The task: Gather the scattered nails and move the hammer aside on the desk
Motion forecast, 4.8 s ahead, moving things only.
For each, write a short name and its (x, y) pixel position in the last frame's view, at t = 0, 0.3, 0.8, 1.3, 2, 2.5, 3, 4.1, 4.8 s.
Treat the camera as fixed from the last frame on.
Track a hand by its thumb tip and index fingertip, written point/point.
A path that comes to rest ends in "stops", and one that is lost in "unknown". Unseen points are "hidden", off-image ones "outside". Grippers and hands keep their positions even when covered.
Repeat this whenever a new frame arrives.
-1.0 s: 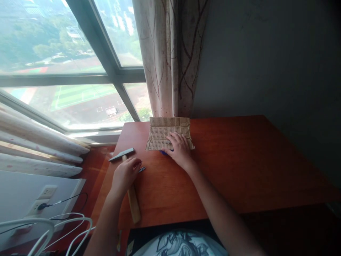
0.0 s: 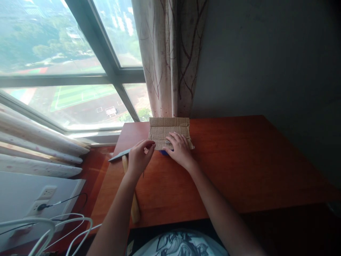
steel nail: hidden (165, 142) (144, 152) (143, 168) hidden hidden hidden hidden hidden
steel nail: hidden hidden hidden hidden hidden (167, 142) (165, 136) (143, 167) hidden
left hand: (154, 146)/(155, 145) (167, 142)/(166, 145) (143, 155)/(142, 154) (142, 168)/(140, 171) (148, 151)/(148, 151) (166, 143)/(169, 142) (161, 134)/(161, 134) (140, 167)/(143, 167) (143, 158)/(145, 156)

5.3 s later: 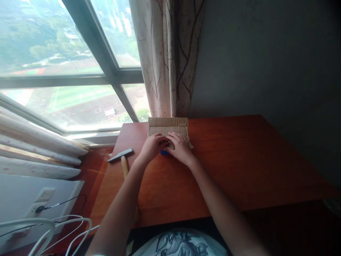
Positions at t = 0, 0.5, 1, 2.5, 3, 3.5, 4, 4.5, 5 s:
perforated cardboard sheet: (168, 132) (168, 132) (168, 132) (168, 132) (168, 132) (168, 132) (168, 132) (165, 135) (161, 138)
blue bowl: (165, 152) (165, 152) (165, 152) (165, 152) (165, 152) (165, 152) (165, 152) (160, 153) (155, 151)
steel nail: (168, 142) (143, 151) (141, 168) hidden hidden hidden hidden hidden hidden
steel nail: hidden hidden hidden (137, 147) (139, 166) (138, 166) (136, 166) stops
left hand: (168, 142)/(169, 144) (142, 152)/(141, 153) (140, 167)/(138, 168) (134, 146)/(134, 145) (139, 168)/(140, 168) (139, 167)/(140, 166) (158, 172)/(162, 171) (165, 163)/(167, 157) (165, 165)/(168, 160)
right hand: (164, 148)/(165, 138) (164, 148)/(165, 138) (165, 148)/(165, 138) (164, 148)/(165, 138) (164, 147)/(165, 138) (164, 147)/(165, 137) (165, 148)/(165, 138) (166, 151)/(161, 141) (166, 154)/(158, 145)

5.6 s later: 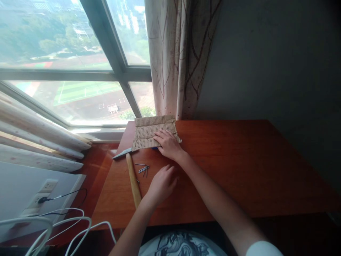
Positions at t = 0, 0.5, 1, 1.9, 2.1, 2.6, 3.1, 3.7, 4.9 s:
left hand: (175, 178)/(178, 176) (189, 188)/(193, 182) (194, 173)/(196, 177) stops
right hand: (160, 145)/(153, 139) (166, 156)/(159, 148) (193, 167)/(185, 167) stops

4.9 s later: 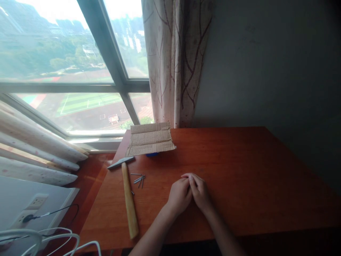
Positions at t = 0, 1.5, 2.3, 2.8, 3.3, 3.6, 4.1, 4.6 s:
left hand: (192, 185)/(195, 189) (193, 185)/(195, 188) (193, 185)/(195, 187) (193, 185)/(195, 188) (192, 186)/(195, 188) (193, 187)/(196, 188) (188, 197)/(191, 196) (134, 192)/(128, 191)

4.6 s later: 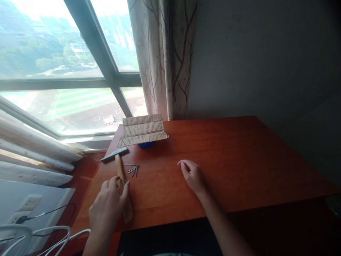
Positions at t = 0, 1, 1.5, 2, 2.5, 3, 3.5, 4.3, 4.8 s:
wooden-handled hammer: (122, 180) (118, 182) (136, 188) (177, 187) (192, 182) (218, 164) (218, 163) (216, 163) (215, 163)
left hand: (127, 180)/(121, 180) (124, 174)/(120, 168) (146, 187)/(142, 185) (181, 189)/(179, 172) (185, 168)/(185, 165) (179, 164)/(182, 162) stops
right hand: (183, 164)/(178, 166) (182, 165)/(177, 167) (182, 165)/(177, 167) (183, 163)/(179, 163) (190, 159)/(187, 155) (208, 145)/(208, 148) (208, 146)/(210, 149) (207, 147)/(207, 147) (206, 147)/(206, 148)

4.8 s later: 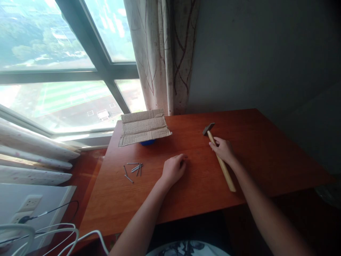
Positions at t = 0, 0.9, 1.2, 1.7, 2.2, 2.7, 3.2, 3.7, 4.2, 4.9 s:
steel nail: (129, 178) (129, 178) (129, 178) (134, 180) (139, 182) (141, 173) (141, 173) (141, 173) (141, 173) hidden
steel nail: (126, 170) (126, 170) (126, 170) (126, 170) (126, 170) (126, 169) (126, 168) (133, 168) (137, 165) (139, 165)
left hand: (183, 163)/(187, 159) (183, 163)/(187, 158) (178, 164)/(182, 160) (130, 180)/(130, 176) (140, 181)/(140, 182) (142, 170)/(139, 168) (128, 170)/(124, 172) (130, 168)/(132, 169) (138, 168)/(136, 168) (140, 169)/(139, 172)
right hand: (210, 143)/(210, 143) (190, 149)/(188, 152) stops

